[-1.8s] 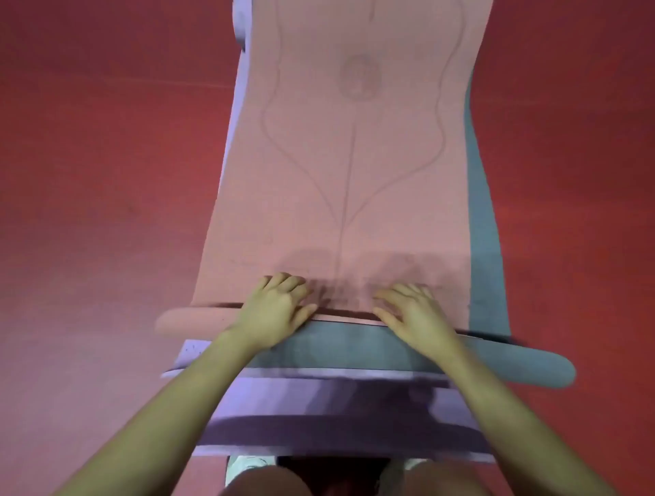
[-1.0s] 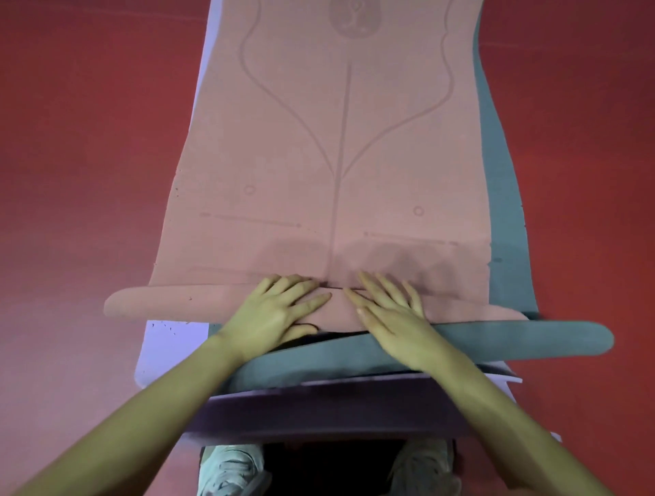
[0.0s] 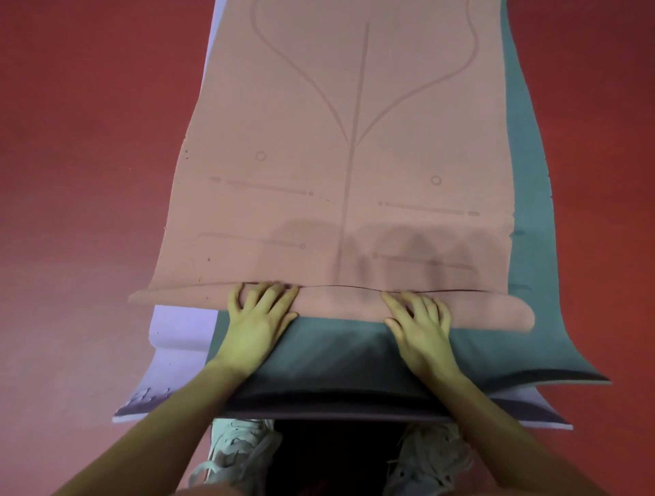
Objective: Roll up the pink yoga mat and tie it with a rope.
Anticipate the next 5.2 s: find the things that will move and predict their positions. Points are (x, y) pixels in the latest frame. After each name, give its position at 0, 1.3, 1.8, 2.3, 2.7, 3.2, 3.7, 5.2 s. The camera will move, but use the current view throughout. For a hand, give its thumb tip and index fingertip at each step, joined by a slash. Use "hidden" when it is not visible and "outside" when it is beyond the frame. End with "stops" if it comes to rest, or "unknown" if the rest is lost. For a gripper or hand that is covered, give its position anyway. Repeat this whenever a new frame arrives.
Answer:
pink yoga mat: (346, 169) (347, 166) (349, 160) (350, 152) (352, 132) (352, 113) (356, 92) (360, 148)
left hand: (293, 304)/(290, 287) (306, 273)/(301, 252) (318, 266)/(318, 239) (322, 254)/(318, 229) (329, 230)/(321, 211) (331, 213)/(324, 193) (331, 207)/(327, 174) (336, 275)/(333, 249)
right hand: (391, 315)/(388, 291) (388, 283)/(395, 271) (384, 266)/(390, 256) (384, 254)/(386, 240) (373, 249)/(374, 224) (374, 236)/(371, 207) (366, 209)/(369, 183) (377, 272)/(378, 249)

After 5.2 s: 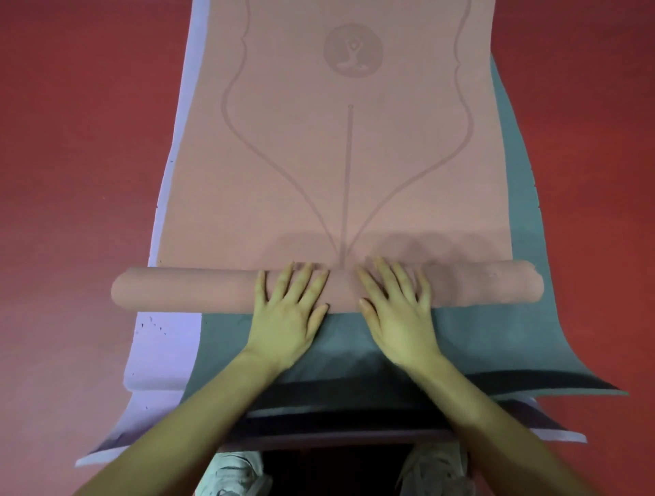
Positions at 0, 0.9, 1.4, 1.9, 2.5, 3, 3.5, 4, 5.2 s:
pink yoga mat: (340, 169) (341, 126) (346, 144) (349, 183) (351, 164) (351, 133) (350, 118) (353, 148) (359, 152)
left hand: (321, 302)/(317, 274) (319, 253)/(313, 209) (325, 277)/(321, 241) (322, 334)/(320, 292) (322, 270)/(315, 249) (323, 243)/(315, 219) (323, 242)/(310, 192) (325, 283)/(312, 244) (326, 259)/(317, 233)
right hand: (364, 296)/(365, 271) (358, 255)/(364, 206) (364, 279)/(368, 247) (360, 329)/(371, 292) (367, 299)/(369, 268) (367, 270)/(367, 236) (354, 249)/(359, 194) (354, 286)/(360, 244) (359, 276)/(365, 237)

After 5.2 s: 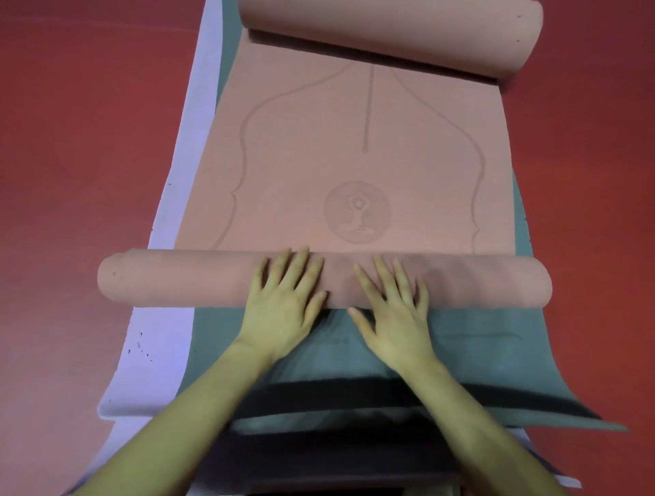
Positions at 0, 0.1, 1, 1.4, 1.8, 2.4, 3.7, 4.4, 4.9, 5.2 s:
pink yoga mat: (356, 184) (356, 180) (355, 167) (354, 214) (353, 230) (357, 202) (356, 218) (359, 235) (361, 212) (360, 197)
left hand: (320, 289)/(312, 261) (321, 292)/(313, 260) (318, 272)/(312, 223) (318, 339)/(311, 285) (313, 344)/(305, 291) (322, 288)/(311, 259) (324, 339)/(317, 281) (313, 330)/(312, 296) (323, 299)/(313, 266) (327, 281)/(313, 234)
right hand: (353, 306)/(360, 266) (351, 286)/(359, 247) (358, 277)/(361, 227) (355, 346)/(360, 288) (355, 347)/(362, 309) (351, 313)/(359, 272) (352, 342)/(362, 287) (362, 330)/(358, 296) (354, 307)/(366, 263) (359, 297)/(370, 232)

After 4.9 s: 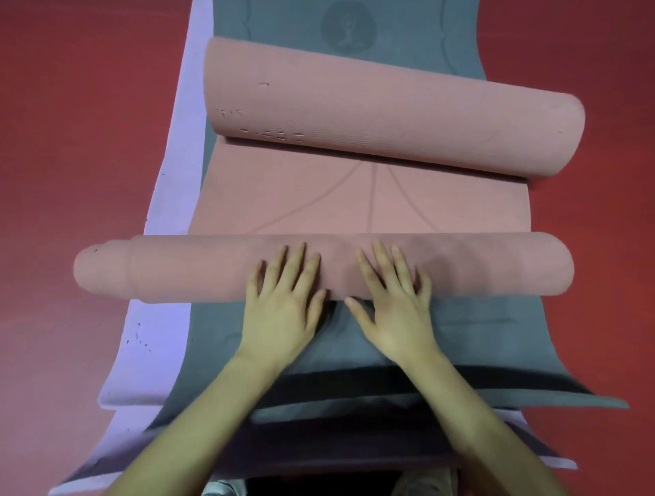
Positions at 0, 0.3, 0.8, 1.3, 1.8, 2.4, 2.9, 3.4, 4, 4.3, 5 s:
pink yoga mat: (356, 199) (355, 184) (356, 196) (357, 265) (355, 242) (351, 234) (346, 275) (346, 277) (346, 246) (349, 223) (348, 228)
left hand: (319, 287)/(309, 255) (323, 270)/(308, 223) (319, 297)/(307, 234) (312, 372)/(305, 300) (316, 317)/(310, 274) (317, 311)/(314, 234) (321, 353)/(312, 281) (323, 328)/(311, 290) (342, 309)/(342, 258) (332, 236)/(318, 219) (334, 282)/(318, 224)
right hand: (351, 295)/(363, 251) (356, 286)/(366, 219) (357, 298)/(364, 240) (353, 372)/(361, 304) (355, 300)/(366, 264) (358, 308)/(366, 235) (356, 358)/(364, 288) (366, 274)/(381, 239) (366, 212)/(386, 185) (371, 214)/(382, 190) (353, 290)/(361, 231)

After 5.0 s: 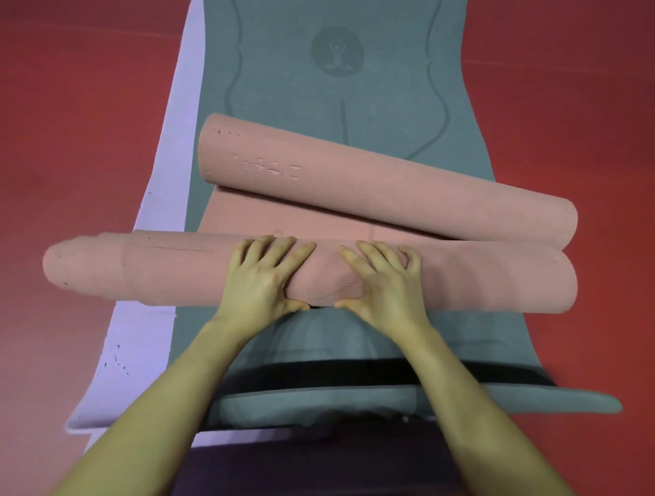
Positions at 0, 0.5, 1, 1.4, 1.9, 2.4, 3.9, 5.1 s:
pink yoga mat: (333, 248) (322, 320) (326, 307) (327, 282) (334, 252) (331, 244) (322, 321) (331, 274)
left hand: (317, 303)/(303, 244) (303, 384)/(294, 315) (313, 346)/(296, 293) (315, 297)/(297, 263) (320, 261)/(304, 239) (325, 273)/(314, 233) (325, 351)/(306, 310) (340, 288)/(322, 262)
right hand: (337, 310)/(346, 252) (326, 388)/(336, 324) (354, 268)/(374, 237) (356, 236)/(387, 211) (366, 209)/(389, 184) (338, 303)/(362, 236) (351, 282)/(368, 253) (362, 221)/(384, 198)

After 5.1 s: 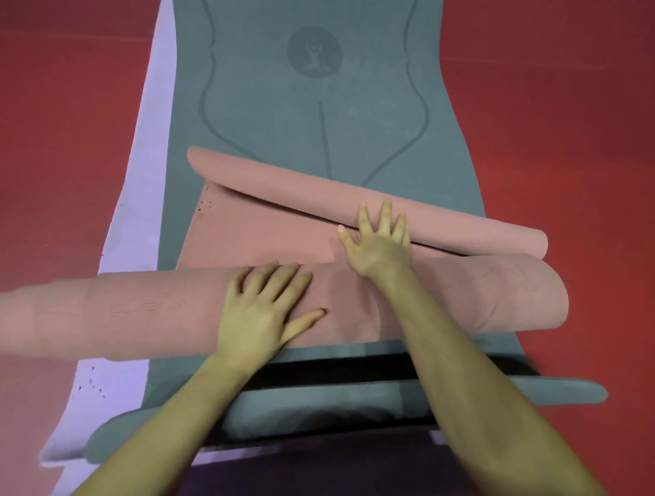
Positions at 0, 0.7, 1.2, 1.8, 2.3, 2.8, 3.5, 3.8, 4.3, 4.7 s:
pink yoga mat: (312, 284) (313, 279) (311, 252) (309, 249) (304, 321) (302, 319) (296, 286) (290, 270) (289, 245) (294, 238)
left hand: (320, 300)/(301, 273) (313, 309)/(294, 273) (305, 234)/(287, 223) (309, 296)/(294, 233) (302, 377)/(292, 303) (302, 360)/(293, 301) (297, 301)/(284, 270) (293, 234)/(274, 202) (304, 289)/(285, 214) (296, 289)/(291, 206)
right hand: (342, 228)/(364, 203) (343, 216)/(369, 188) (338, 252)/(351, 226) (340, 303)/(351, 231) (336, 389)/(347, 309) (333, 330)/(341, 280) (332, 235)/(351, 212) (330, 278)/(349, 246) (326, 269)/(344, 217) (335, 279)/(342, 205)

